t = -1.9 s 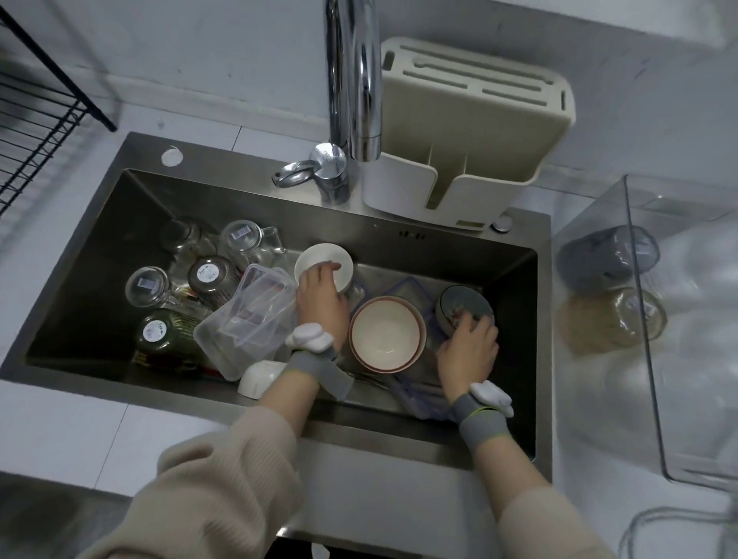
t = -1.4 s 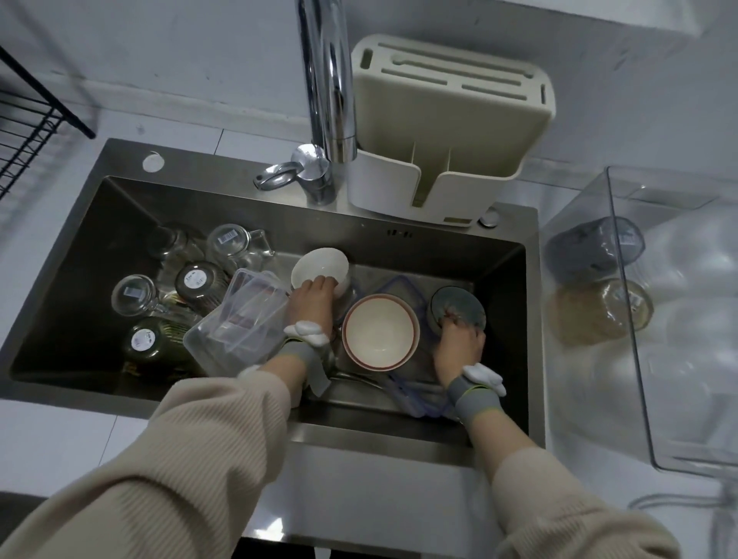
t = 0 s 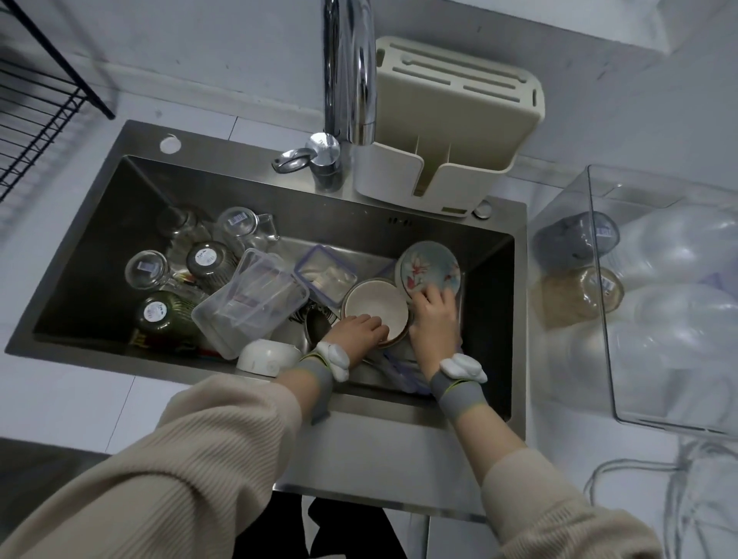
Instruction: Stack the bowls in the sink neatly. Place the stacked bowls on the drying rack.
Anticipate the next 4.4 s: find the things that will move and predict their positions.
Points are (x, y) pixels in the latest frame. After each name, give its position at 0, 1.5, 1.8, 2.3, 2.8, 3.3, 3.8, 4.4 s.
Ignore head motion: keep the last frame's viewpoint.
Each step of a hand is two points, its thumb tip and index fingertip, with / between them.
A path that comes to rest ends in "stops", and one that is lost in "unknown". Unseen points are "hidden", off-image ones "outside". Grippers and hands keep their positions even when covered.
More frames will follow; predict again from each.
red-rimmed bowl: (376, 315) (376, 315) (376, 315) (376, 315) (375, 322) (375, 329) (374, 337) (354, 315)
blue floral bowl: (428, 271) (370, 312) (368, 314) (366, 314) hidden hidden hidden hidden
white ceramic bowl: (269, 358) (280, 356) (276, 354) (266, 345) (354, 314) (371, 308) (371, 308) (341, 287)
left hand: (370, 337)/(378, 329) (286, 353)/(280, 328) (280, 330)/(274, 317) (255, 314)/(260, 303) (329, 283)/(327, 287) (343, 287)/(331, 282) (351, 311)/(347, 290) (319, 294)/(319, 283)
right hand: (421, 319)/(414, 304) (345, 341)/(349, 333) (329, 336)/(331, 327) (359, 326)/(358, 312) (414, 305)/(412, 307) (387, 306)/(401, 305) (379, 310)/(392, 304) (353, 286)/(357, 287)

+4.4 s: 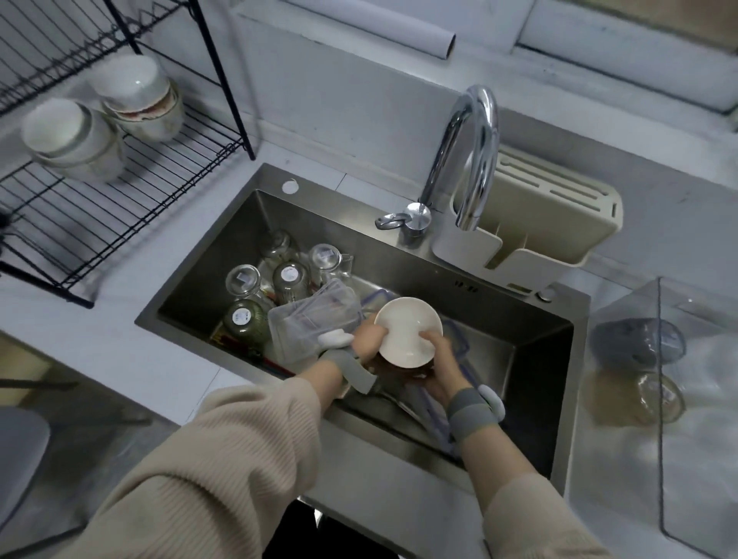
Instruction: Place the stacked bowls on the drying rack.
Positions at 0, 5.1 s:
red-rimmed bowl: (406, 360) (11, 203)
white ceramic bowl: (407, 332) outside
left hand: (382, 333)/(383, 323) (19, 212)/(20, 225)

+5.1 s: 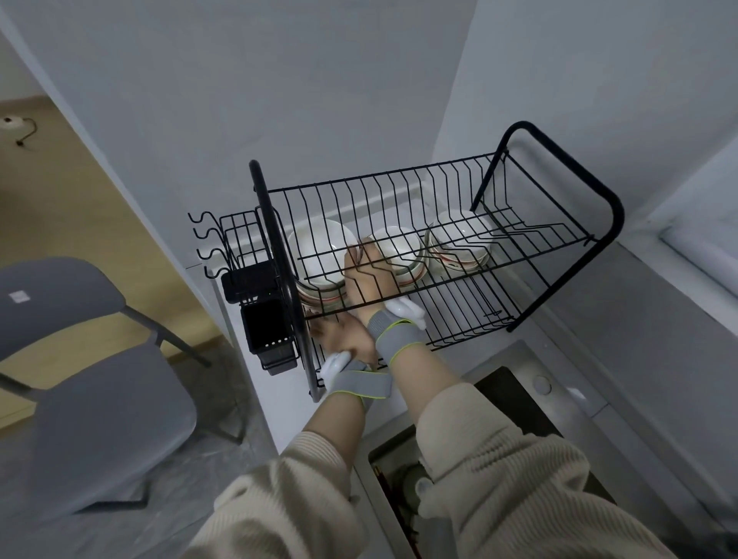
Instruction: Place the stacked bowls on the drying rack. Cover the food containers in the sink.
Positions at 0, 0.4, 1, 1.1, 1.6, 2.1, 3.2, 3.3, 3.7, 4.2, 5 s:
small clear food container: hidden hidden hidden hidden hidden outside (506, 552) (504, 551) (474, 548) outside outside
left hand: (340, 317)/(325, 317) (355, 331)/(346, 327) (339, 332)/(330, 307) (340, 329)/(327, 306) (369, 348)/(361, 319) (440, 474)/(448, 466) outside/(471, 498) (483, 558)/(468, 492) (456, 518)/(447, 507) (482, 531)/(465, 519) (547, 538)/(527, 527)

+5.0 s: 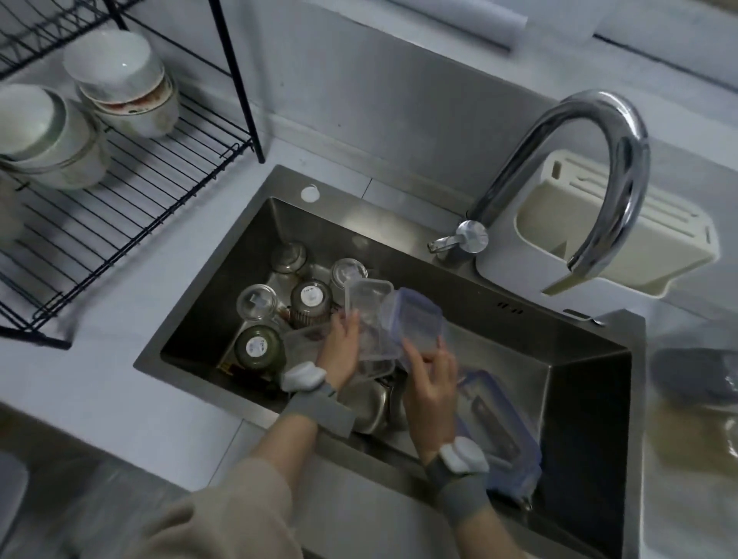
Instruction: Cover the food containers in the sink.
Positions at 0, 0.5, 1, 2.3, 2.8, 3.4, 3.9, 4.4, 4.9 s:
small clear food container: (370, 317) (376, 300) (379, 298) (396, 323) (400, 329) (402, 329) (392, 331) (395, 337) (398, 337)
blue-rimmed container lid: (413, 322) (413, 303) (391, 293) (410, 321) (410, 320) (411, 319) (397, 322) (401, 329) (407, 329)
left hand: (353, 308)/(349, 313) (357, 294)/(357, 272) (349, 291)/(354, 282) (401, 327)/(391, 287) (403, 327)/(401, 298) (393, 315)/(400, 316) (372, 292)/(392, 309) (380, 298)/(406, 323) (379, 301)/(400, 317)
right hand: (429, 363)/(419, 334) (406, 345)/(396, 327) (383, 337)/(370, 329) (426, 325)/(424, 315) (425, 325)/(424, 317) (423, 318)/(414, 311) (427, 324)/(396, 317) (436, 322)/(399, 317) (419, 321)/(401, 316)

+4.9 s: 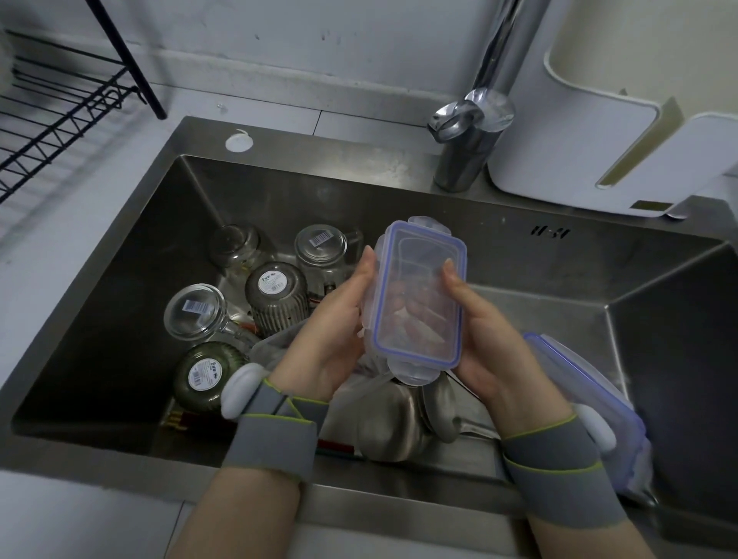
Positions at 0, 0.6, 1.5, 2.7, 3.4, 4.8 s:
small clear food container: (415, 300) (414, 302) (411, 313) (426, 312) (492, 328) (540, 336)
blue-rimmed container lid: (421, 295) (418, 296) (412, 303) (430, 300) (493, 318) (543, 328)
small clear food container: hidden hidden (371, 357) (371, 357) (346, 346) (348, 280)
blue-rimmed container lid: hidden hidden (438, 347) (438, 347) (438, 347) (430, 319)
left hand: (373, 249)/(409, 274) (369, 247)/(414, 279) (386, 247)/(394, 261) (349, 242)/(386, 262) (391, 390)/(384, 365) (383, 256)/(357, 213)
right hand: (440, 266)/(409, 273) (449, 264)/(413, 267) (452, 259)/(464, 249) (433, 274)/(430, 272) (522, 310)/(557, 312) (422, 350)/(426, 336)

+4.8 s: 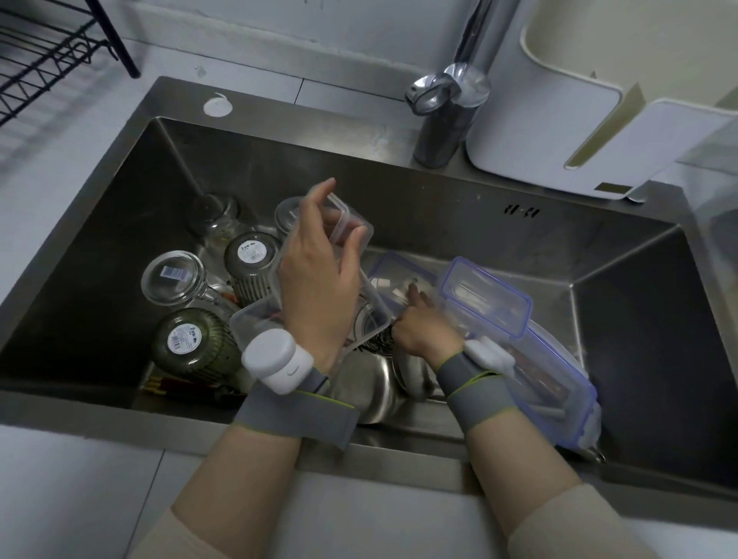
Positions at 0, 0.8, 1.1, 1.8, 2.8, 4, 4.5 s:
small clear food container: (325, 244) (353, 248) (339, 260) (390, 261) (378, 248) (369, 257) (382, 253)
blue-rimmed container lid: (402, 285) (400, 278) (396, 257) (425, 214) (391, 220) (371, 242) (380, 235)
left hand: (361, 225)/(336, 183) (359, 261)/(389, 220) (355, 265)/(383, 217) (382, 291)/(396, 295) (408, 241)/(348, 192) (390, 234)/(342, 200) (388, 227)/(385, 233)
right hand: (398, 322)/(402, 309) (387, 314)/(422, 256) (397, 299)/(443, 257) (426, 219)/(405, 235) (407, 254)/(392, 234) (403, 242)/(389, 236) (425, 220)/(383, 239)

